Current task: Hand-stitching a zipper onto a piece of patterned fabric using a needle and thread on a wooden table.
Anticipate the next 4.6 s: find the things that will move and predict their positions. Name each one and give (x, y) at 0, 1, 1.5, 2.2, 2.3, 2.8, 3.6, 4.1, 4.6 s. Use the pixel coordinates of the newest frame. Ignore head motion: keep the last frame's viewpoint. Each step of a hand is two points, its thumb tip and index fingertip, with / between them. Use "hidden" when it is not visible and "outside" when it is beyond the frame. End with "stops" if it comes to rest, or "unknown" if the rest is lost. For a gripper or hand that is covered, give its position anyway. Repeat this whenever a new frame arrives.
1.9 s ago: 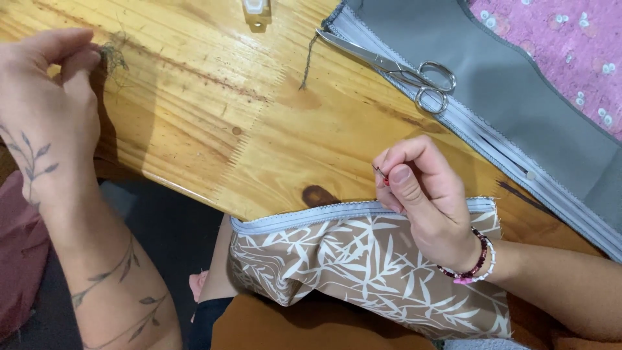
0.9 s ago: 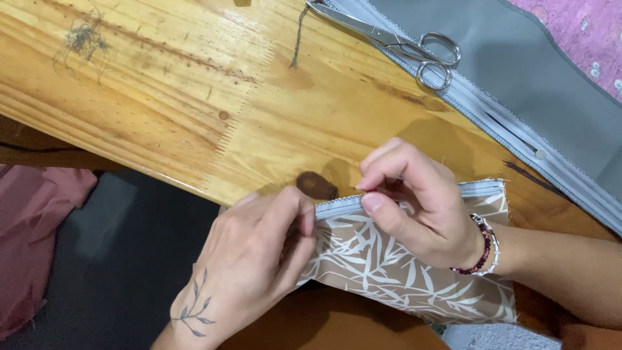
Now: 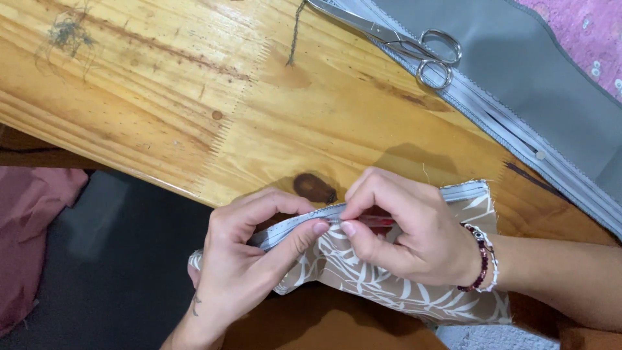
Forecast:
left hand: (326, 224)/(319, 219) (319, 228)/(320, 220) (315, 229)/(317, 218) (316, 228)/(317, 217) (316, 227)/(318, 216) (314, 224)/(322, 211) (308, 220)/(318, 217) stops
right hand: (345, 223)/(348, 219) (344, 212)/(346, 205) (339, 219)/(346, 220) (341, 219)/(351, 219) (340, 220)/(350, 220) (348, 215)/(357, 220) (339, 215)/(355, 221) (342, 215)/(355, 222) (343, 212)/(348, 204)

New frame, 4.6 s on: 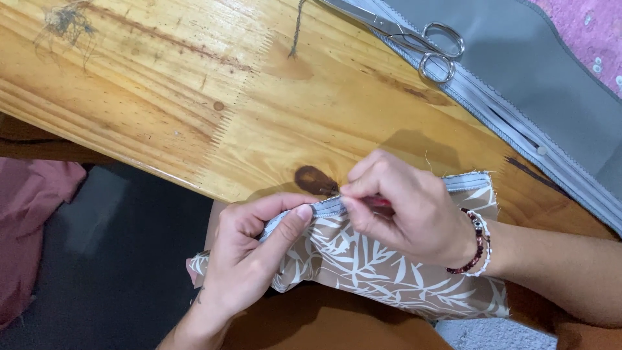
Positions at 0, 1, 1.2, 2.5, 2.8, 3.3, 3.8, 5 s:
red-handled seam ripper: (372, 201) (371, 209) (371, 203) (378, 210) (376, 208) (373, 204) (383, 210) (388, 199)
left hand: (309, 211)/(324, 207) (308, 212)/(323, 205) (309, 213)/(325, 205) (305, 210)/(323, 204) (305, 211)/(325, 204) (306, 211)/(324, 203) (303, 209)/(319, 207) (347, 223)/(341, 205)
right hand: (346, 203)/(351, 196) (342, 206)/(357, 209) (342, 203)/(353, 198) (351, 203)/(373, 213) (347, 202)/(365, 208) (344, 201)/(357, 203) (355, 207)/(371, 215) (360, 197)/(367, 196)

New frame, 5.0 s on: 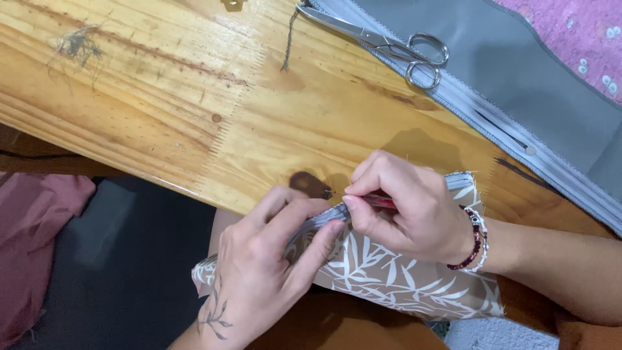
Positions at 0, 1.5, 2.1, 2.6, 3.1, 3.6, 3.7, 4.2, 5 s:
red-handled seam ripper: (375, 200) (364, 211) (384, 177) (368, 206) (369, 208) (368, 202) (374, 192) (374, 204) (387, 172)
left hand: (336, 225)/(330, 207) (310, 213)/(318, 211) stops
right hand: (348, 200)/(356, 198) (336, 208)/(348, 212) (355, 171)/(361, 170) (341, 203)/(358, 209) (343, 204)/(359, 211) (337, 205)/(348, 202) (342, 191)/(355, 191) (344, 202)/(357, 207) (357, 167)/(365, 164)

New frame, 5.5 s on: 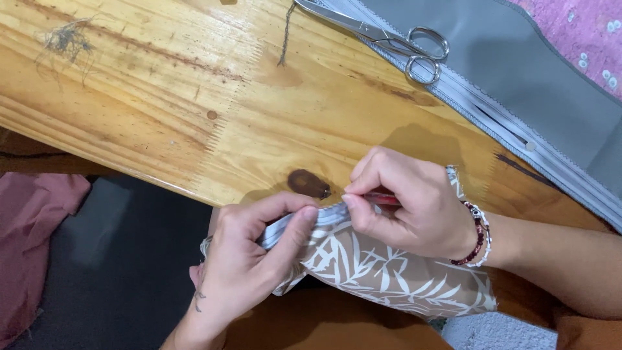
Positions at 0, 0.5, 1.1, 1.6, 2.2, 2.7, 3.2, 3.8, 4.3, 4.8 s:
red-handled seam ripper: (378, 198) (369, 209) (367, 208) (367, 209) (384, 173) (382, 177) (371, 207) (365, 213) (365, 213) (366, 220)
left hand: (313, 213)/(320, 219) (301, 206)/(314, 212) (305, 208)/(316, 211) (304, 208)/(316, 209) (324, 226)/(322, 220) (310, 209)/(312, 199) (305, 197)/(310, 199) (302, 197)/(305, 206) (304, 202)/(306, 207) (302, 208)/(305, 217)
right hand: (346, 197)/(354, 198) (341, 208)/(354, 212) (341, 206)/(354, 208) (340, 203)/(362, 213) (355, 164)/(362, 164) (357, 174)/(360, 165) (343, 203)/(351, 206) (331, 208)/(350, 211) (332, 207)/(347, 209) (330, 213)/(357, 219)

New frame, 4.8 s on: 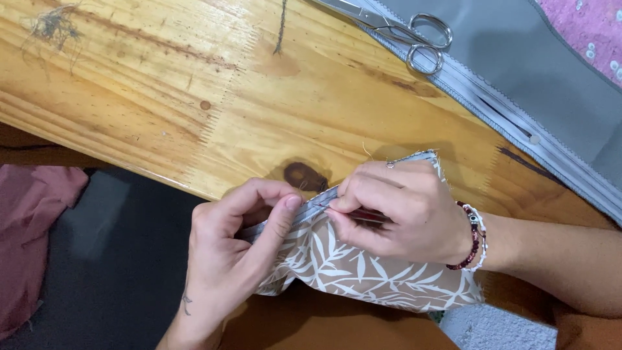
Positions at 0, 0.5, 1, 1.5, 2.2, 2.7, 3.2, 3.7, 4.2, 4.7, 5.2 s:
brown leaf-patterned fabric with zipper: (357, 253) (356, 252) (356, 252) (350, 252) (359, 266) (366, 275) (365, 258) (350, 236) (351, 235) (351, 236) (353, 241)
red-handled seam ripper: (363, 215) (361, 214) (359, 212) (358, 204) (388, 213) (415, 235) (405, 202) (367, 191) (358, 192) (360, 192) (358, 199)
small scrap of thread: hidden hidden (314, 201) (305, 214) (225, 134) (221, 68) (174, 54) (102, 32) stops
left hand: (297, 202)/(300, 211) (302, 211)/(303, 206) (305, 220)/(303, 216) (303, 217)/(309, 211) (243, 133)/(245, 145) (224, 77)/(226, 68) (294, 139)/(277, 133) (316, 192)/(312, 191) (312, 192)/(311, 189) (314, 194)/(315, 192) (313, 197)/(321, 197)
right hand: (326, 207)/(353, 213) (324, 208)/(346, 213) (320, 213)/(338, 209) (319, 219)/(319, 198) (356, 218)/(358, 210) (389, 235)/(391, 232) (377, 209)/(373, 185) (340, 191)/(346, 191) (325, 189)/(341, 192) (328, 191)/(341, 190) (325, 197)/(343, 200)

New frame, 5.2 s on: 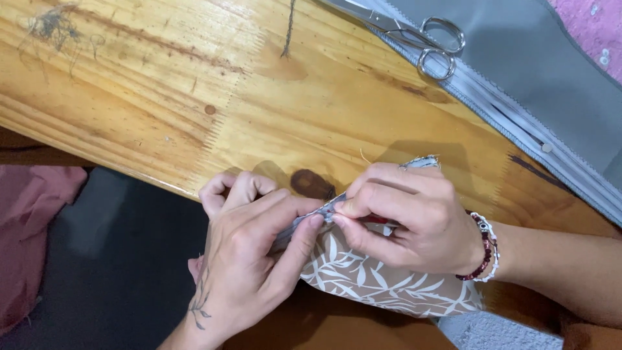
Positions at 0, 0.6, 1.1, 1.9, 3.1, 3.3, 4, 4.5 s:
left hand: (322, 219)/(329, 217) (323, 216)/(329, 211) (323, 214)/(329, 212) (327, 214)/(330, 207) stops
right hand: (334, 217)/(352, 220) (335, 212)/(365, 219) (336, 215)/(364, 221) (334, 214)/(364, 221) (341, 209)/(371, 220) (340, 208)/(360, 214) (338, 207)/(366, 219) (340, 207)/(357, 212)

